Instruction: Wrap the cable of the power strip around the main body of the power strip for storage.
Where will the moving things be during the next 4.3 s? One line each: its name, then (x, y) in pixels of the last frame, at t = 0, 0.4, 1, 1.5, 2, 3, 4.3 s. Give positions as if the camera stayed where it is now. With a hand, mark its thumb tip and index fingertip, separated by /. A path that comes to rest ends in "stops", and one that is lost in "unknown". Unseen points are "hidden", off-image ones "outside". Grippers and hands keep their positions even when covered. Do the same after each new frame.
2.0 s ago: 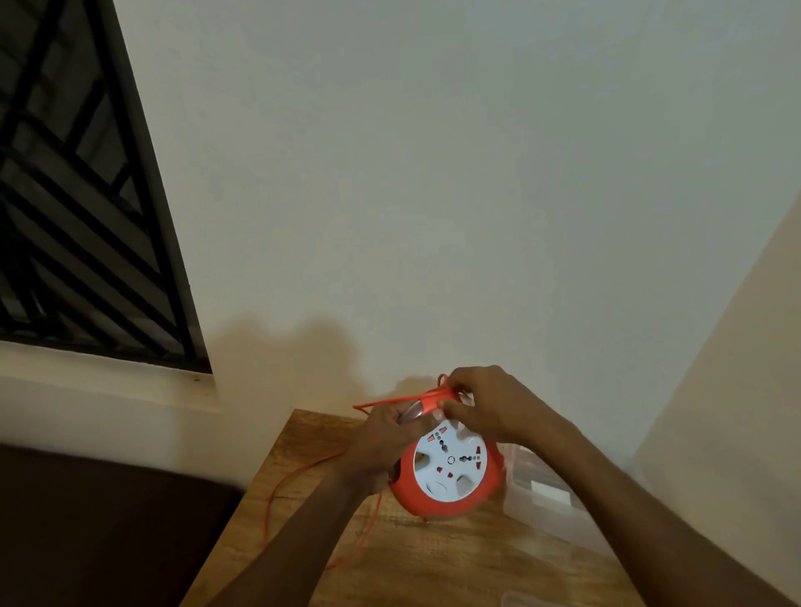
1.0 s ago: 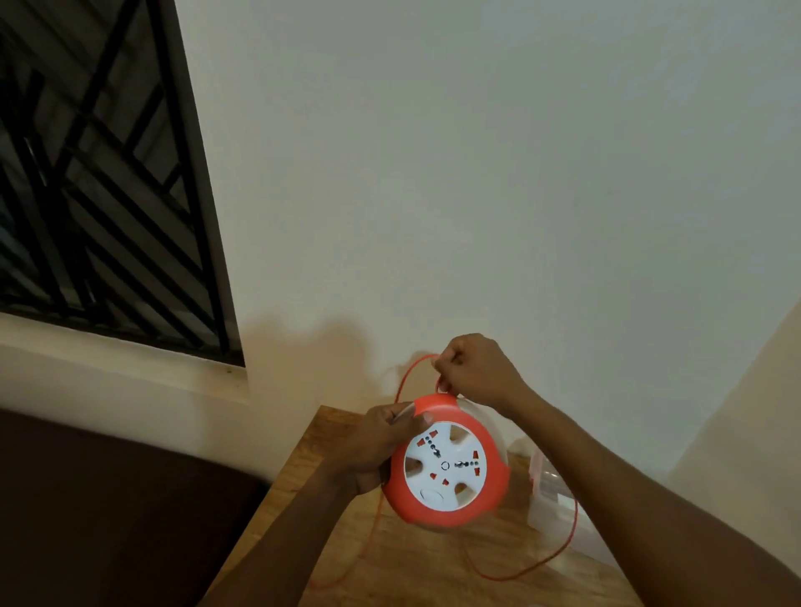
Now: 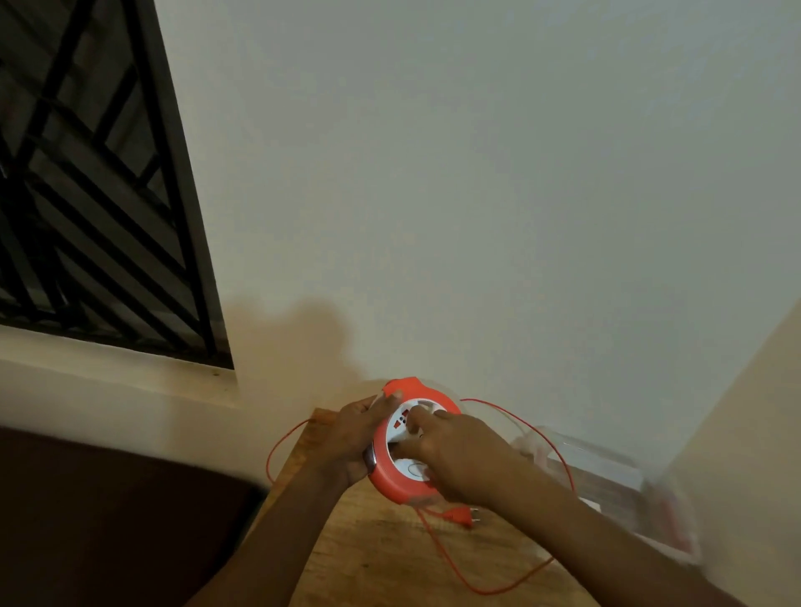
round red and white power strip reel with cable: (417, 441) (428, 436) (426, 407) (436, 448) (441, 457) (439, 460) (438, 445)
left hand: (396, 395)/(405, 401) (415, 391)/(422, 395) (404, 373)/(408, 375) (420, 398)/(424, 399) (427, 415)/(431, 413) (427, 413)/(431, 414) (424, 402)/(430, 408)
right hand: (422, 481)/(388, 442) (434, 471)/(399, 430) (413, 424)/(426, 402) (452, 476)/(412, 446) (438, 500)/(444, 418) (432, 510)/(425, 439) (443, 494)/(418, 464)

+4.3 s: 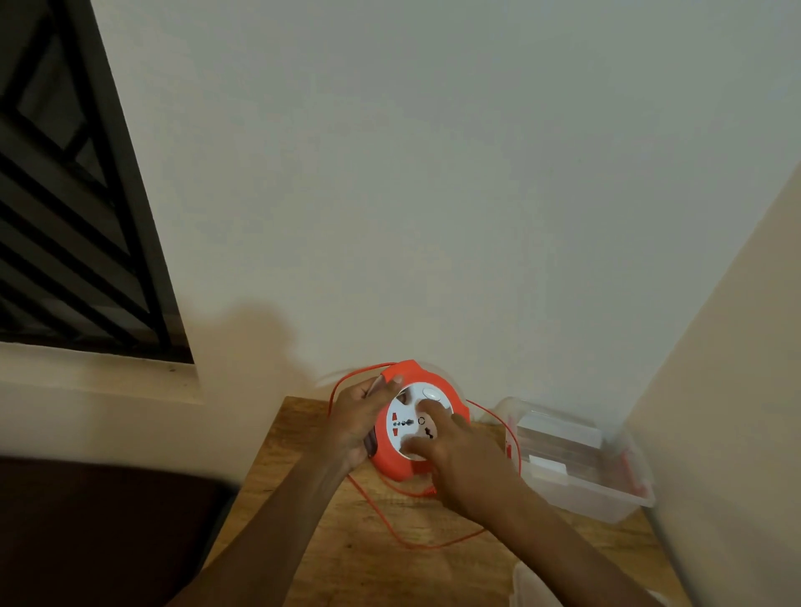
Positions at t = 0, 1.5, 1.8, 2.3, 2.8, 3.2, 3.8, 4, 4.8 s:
round red and white power strip reel with cable: (419, 421) (410, 427) (411, 431) (413, 432) (411, 429) (422, 415) (417, 429) (416, 432) (409, 438)
left hand: (403, 380)/(409, 385) (391, 386)/(392, 386) (397, 381)/(401, 385) (411, 387)/(413, 389) (407, 385)/(409, 384) (409, 375)/(407, 370) (402, 386)/(402, 385) (401, 389)/(404, 388) (398, 395)/(404, 394)
right hand: (426, 468)/(400, 441) (413, 448)/(425, 400) (423, 473)/(393, 439) (417, 472)/(392, 425) (411, 450)/(400, 413) (408, 388)/(447, 391) (419, 475)/(411, 433) (419, 483)/(396, 441) (426, 472)/(389, 444)

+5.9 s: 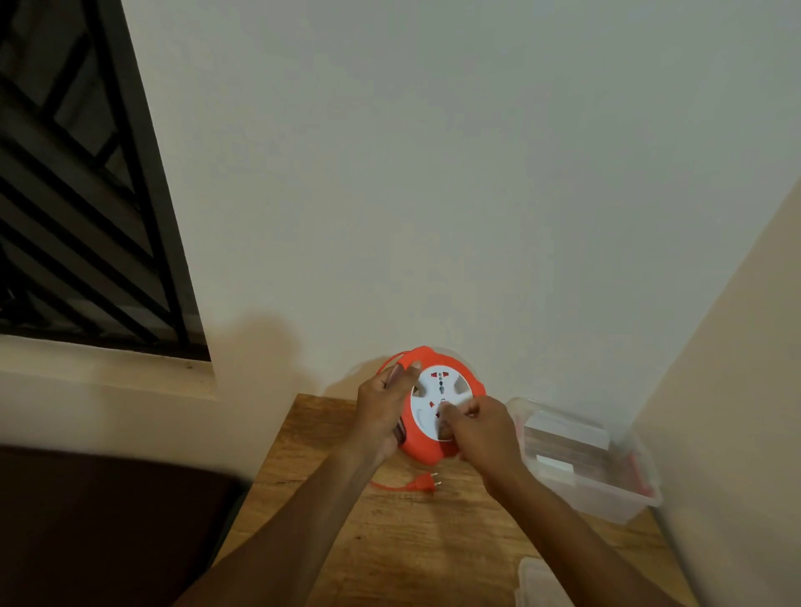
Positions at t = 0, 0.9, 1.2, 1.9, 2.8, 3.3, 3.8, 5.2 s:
round red and white power strip reel with cable: (439, 403) (452, 430) (453, 424) (442, 412) (438, 414) (439, 419) (449, 422) (429, 423)
left hand: (424, 366)/(425, 371) (445, 389)/(450, 393) (442, 382)/(446, 383) (423, 374)/(429, 375) (431, 374)/(434, 368) (430, 384)/(432, 381) (440, 383)/(436, 377) (419, 383)/(421, 381)
right hand: (447, 401)/(448, 417) (444, 448)/(419, 409) (429, 428)/(448, 386) (449, 445)/(427, 420) (431, 385)/(449, 376) (439, 428)/(437, 404) (430, 410)/(460, 388) (445, 461)/(414, 433)

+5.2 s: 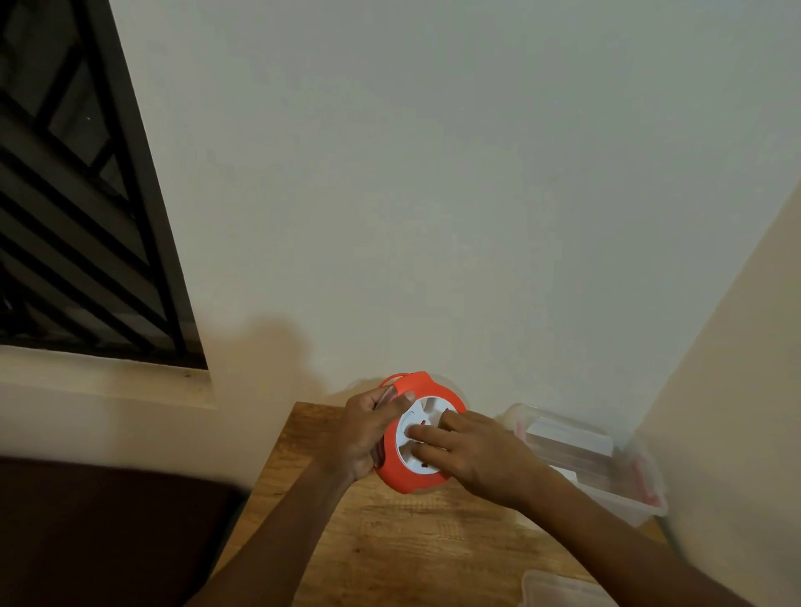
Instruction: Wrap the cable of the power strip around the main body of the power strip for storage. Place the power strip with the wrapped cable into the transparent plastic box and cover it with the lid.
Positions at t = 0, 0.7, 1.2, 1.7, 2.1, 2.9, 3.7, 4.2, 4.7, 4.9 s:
round red and white power strip reel with cable: (424, 433) (431, 437) (426, 447) (430, 451) (437, 454) (442, 422) (396, 428) (350, 483) stops
left hand: (414, 392)/(417, 390) (419, 397)/(422, 394) (416, 405)/(418, 399) (420, 408)/(423, 405) (422, 409)/(430, 409) (418, 382)/(426, 381) (365, 398)/(375, 401) (323, 491)/(328, 481) (329, 490)/(325, 476) (331, 485)/(323, 473)
right hand: (442, 471)/(409, 443) (454, 469)/(425, 423) (463, 479)/(429, 430) (457, 473)/(426, 422) (464, 468)/(442, 428) (418, 431)/(450, 420) (417, 439)/(423, 445) (376, 504)/(377, 495) (374, 500)/(380, 503) (375, 495)/(379, 496)

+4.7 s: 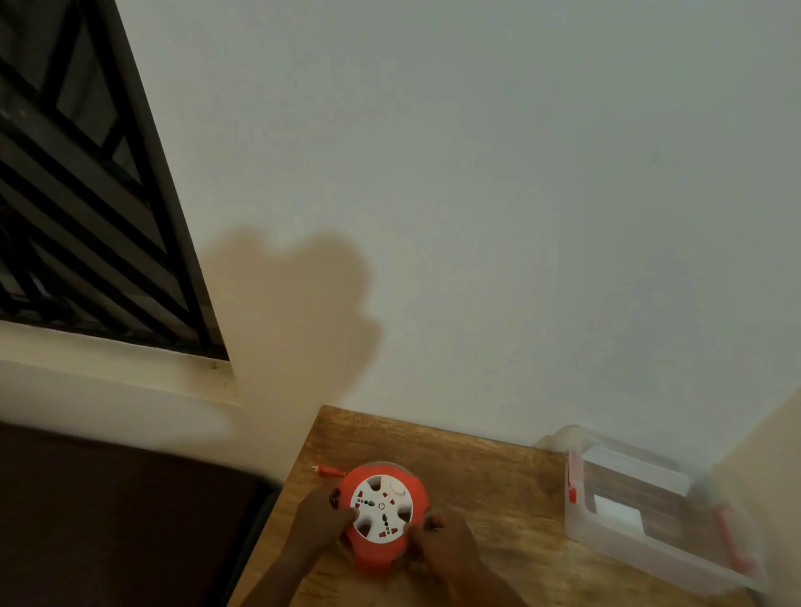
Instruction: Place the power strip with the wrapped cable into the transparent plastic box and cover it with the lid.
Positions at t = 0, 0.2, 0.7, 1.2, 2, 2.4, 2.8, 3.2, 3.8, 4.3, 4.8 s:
transparent plastic box: (653, 513) (653, 513) (653, 513) (653, 513) (634, 519) (547, 473) (530, 488) (513, 502) (514, 508) stops
left hand: (358, 510)/(353, 493) (360, 504)/(352, 488) (389, 490)/(377, 469) (572, 486)/(555, 460) (569, 512)/(558, 496) (474, 460)/(464, 452) unknown
right hand: (406, 529)/(414, 532) (408, 523)/(412, 523) (442, 543)/(454, 520) outside outside outside outside outside outside outside (384, 544)/(397, 505)

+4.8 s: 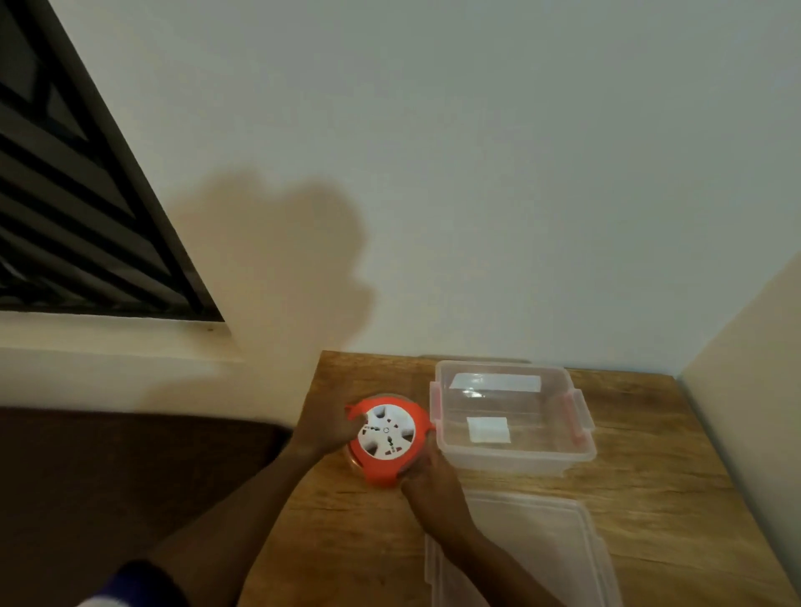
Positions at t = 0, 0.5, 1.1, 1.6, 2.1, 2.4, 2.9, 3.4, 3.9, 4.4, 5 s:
round red and white power strip reel with cable: (387, 433) (365, 436) (441, 390) (517, 394) (508, 420) stops
transparent plastic lid: (523, 554) (523, 554) (523, 554) (523, 554) (523, 554) (523, 554) (523, 554) (523, 554) (531, 573) (569, 426) (519, 432)
left hand: (372, 414)/(360, 401) (351, 425)/(341, 426) (423, 377)/(417, 364) (515, 408)/(478, 373) (492, 425)/(474, 391) (498, 423)/(491, 396) (494, 419)/(482, 394) (423, 455)/(421, 446) (447, 537)/(437, 534) (446, 363)/(453, 399) (448, 433)/(444, 414)
right hand: (395, 464)/(403, 430) (375, 463)/(381, 444) (475, 410)/(479, 405) (556, 400)/(568, 392) (545, 427)/(549, 424) (540, 433)/(552, 431) (544, 428)/(549, 427) (602, 456)/(605, 439) (625, 567)/(611, 563) (736, 441)/(681, 440) (596, 434)/(601, 416)

